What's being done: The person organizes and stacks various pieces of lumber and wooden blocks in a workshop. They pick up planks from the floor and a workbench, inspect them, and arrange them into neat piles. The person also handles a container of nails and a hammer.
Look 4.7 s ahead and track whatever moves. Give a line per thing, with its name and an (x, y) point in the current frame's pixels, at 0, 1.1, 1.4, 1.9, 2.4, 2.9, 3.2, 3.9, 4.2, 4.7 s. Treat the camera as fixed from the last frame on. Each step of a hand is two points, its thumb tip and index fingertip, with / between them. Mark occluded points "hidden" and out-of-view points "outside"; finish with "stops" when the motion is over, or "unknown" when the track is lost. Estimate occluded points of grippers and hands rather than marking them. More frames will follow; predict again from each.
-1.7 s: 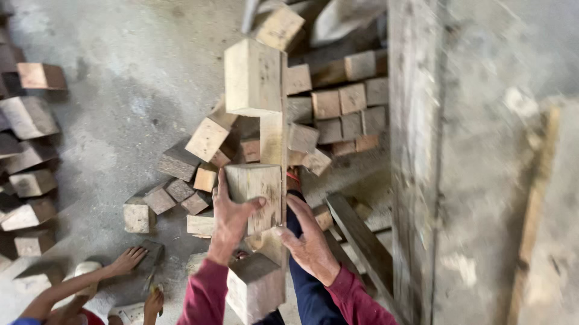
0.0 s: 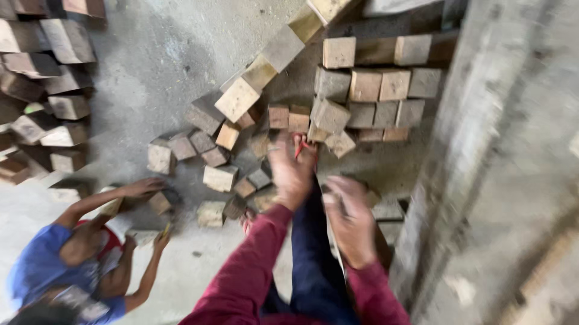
yellowish plank with three blocks, middle one grey and pink: (282, 50) (279, 126) (269, 191) (477, 311) hidden hidden hidden hidden hidden outside
reddish plank with three blocks: hidden (294, 60) (294, 60) (294, 60) (294, 60) (294, 60) (289, 60) (266, 118) (265, 149) (363, 267)
left hand: (312, 153)/(286, 133) (268, 206)/(247, 173) (262, 279)/(240, 245) outside (309, 221)/(312, 210) (253, 122)/(244, 93) (250, 107)/(242, 75) (262, 170)/(249, 162) (266, 224)/(241, 209) outside
right hand: (333, 204)/(333, 192) (274, 165)/(272, 160) (274, 240)/(283, 212) outside (298, 232)/(304, 213) (268, 175)/(269, 169) (267, 181)/(264, 174) (280, 158)/(263, 158) (281, 202)/(274, 188) outside

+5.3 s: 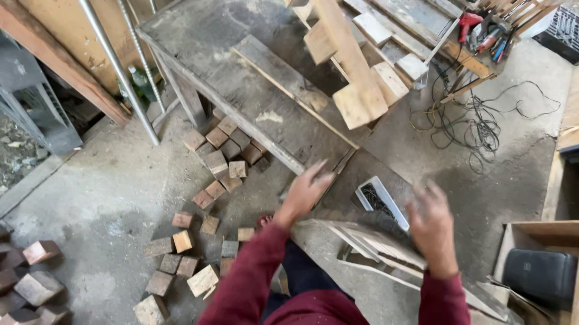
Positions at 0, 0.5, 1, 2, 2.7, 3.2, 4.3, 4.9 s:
left hand: (332, 177)/(321, 159) (335, 108)/(313, 94) (377, 99)/(384, 100) outside (487, 265)/(468, 255) (469, 223)/(452, 225) (422, 56)/(389, 63) (391, 57)/(375, 67)
right hand: (409, 195)/(417, 179) (389, 224)/(388, 206) (383, 226)/(383, 207) (394, 228)/(391, 218) (502, 293)/(497, 281) (544, 190)/(536, 181) (484, 53)/(474, 55) (399, 26)/(387, 22)

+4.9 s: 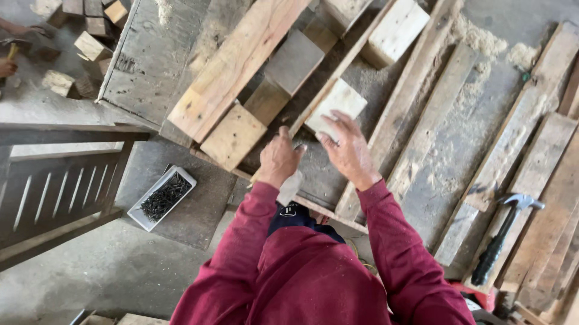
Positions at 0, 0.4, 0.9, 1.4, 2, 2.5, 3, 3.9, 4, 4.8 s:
plank with three pale blocks: (329, 107) (332, 102) (325, 134) (474, 123) (522, 157) (513, 109) (499, 166) (509, 153) (512, 150) (501, 156)
left hand: (304, 151)/(286, 134) (297, 132)/(300, 107) (269, 162)/(298, 137) (457, 84)/(498, 79) (499, 175)/(481, 145) (505, 78)/(499, 69) unknown
right hand: (319, 136)/(324, 117) (327, 92)/(336, 71) (350, 154)/(338, 93) (425, 196)/(468, 178) (462, 197)/(505, 195) (486, 104)/(542, 98) (463, 167)/(513, 159) (468, 208)/(506, 196) (467, 209)/(503, 195) (460, 196)/(495, 193)

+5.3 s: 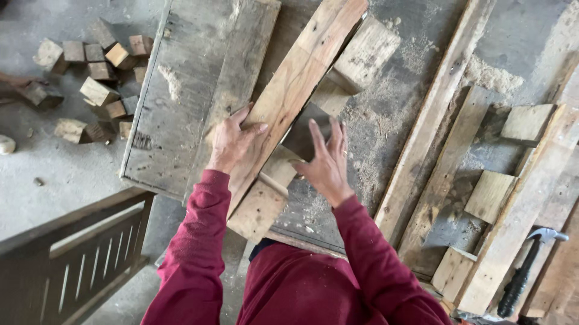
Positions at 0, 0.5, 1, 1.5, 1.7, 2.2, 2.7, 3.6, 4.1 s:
plank with three pale blocks: (516, 203) (516, 203) (516, 203) (516, 203) (516, 203) (512, 188) (466, 134) (408, 141) (408, 141)
reddish plank with three blocks: (282, 99) (274, 94) (325, 134) (432, 195) (454, 211) (546, 248) (547, 223) (518, 194) (520, 193)
left hand: (265, 127)/(249, 102) (246, 128)/(242, 112) (295, 152)/(304, 130) (473, 158)/(480, 145) (455, 176)/(455, 176) (486, 222)/(481, 228) (450, 153)/(434, 154) (445, 183)/(420, 158) (507, 196)/(488, 183)
right hand: (295, 166)/(317, 123) (291, 161)/(304, 115) (367, 164)/(393, 131) (406, 248)/(408, 256) (446, 275)/(438, 277) (527, 313)/(513, 310) (537, 280)/(523, 278) (512, 237)/(498, 239) (515, 240)/(504, 239)

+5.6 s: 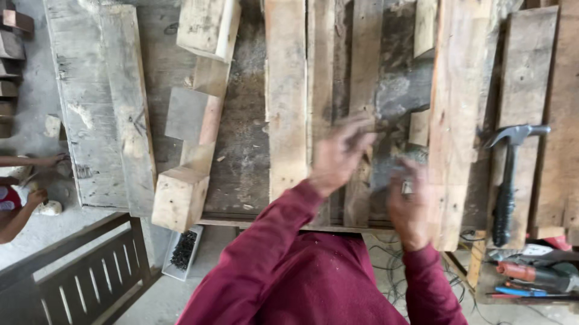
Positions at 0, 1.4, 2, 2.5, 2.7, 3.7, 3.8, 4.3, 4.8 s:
yellowish plank with three blocks, middle one grey and pink: (194, 116) (194, 116) (194, 116) (170, 126) (156, 135) (133, 25) (158, 29) (125, 60) (144, 111)
left hand: (366, 137)/(366, 122) (273, 158)/(277, 154) (231, 148)/(194, 120) (161, 121)/(150, 93) (126, 137)/(142, 115) (119, 3)/outside (144, 47)/(117, 18) (157, 136)/(126, 117) (145, 217)/(180, 207)
right hand: (394, 174)/(402, 159) (293, 145)/(299, 142) (298, 149)/(307, 144) (272, 148)/(292, 134) (199, 143)/(187, 113) (167, 62)/(182, 65) (175, 57)/(190, 58) (155, 83)/(188, 84) (166, 133)/(193, 132)

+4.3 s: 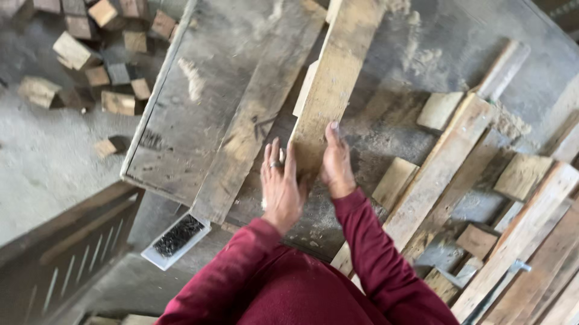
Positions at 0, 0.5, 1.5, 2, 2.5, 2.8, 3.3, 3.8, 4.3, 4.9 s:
yellowish plank with three blocks, middle one grey and pink: (326, 95) (305, 143) (346, 131) (343, 144) (303, 169) (279, 164) (289, 142) (295, 141) (299, 145) (299, 145)
left hand: (305, 175)/(286, 144) (233, 238)/(249, 225) (251, 185)/(252, 174) (253, 235)/(254, 226) (268, 240)/(226, 234) (247, 239)/(219, 231) (229, 231)/(230, 221) (230, 230)/(226, 225) (316, 279)/(299, 254) (506, 255)/(481, 231)
right hand: (332, 126)/(337, 127) (309, 172)/(309, 167) (356, 157)/(365, 158) (353, 163)/(344, 159) (319, 168)/(308, 152) (289, 179)/(287, 163) (355, 117)/(353, 113) (338, 92)/(344, 87) (428, 233)/(424, 227) (496, 301)/(521, 301)

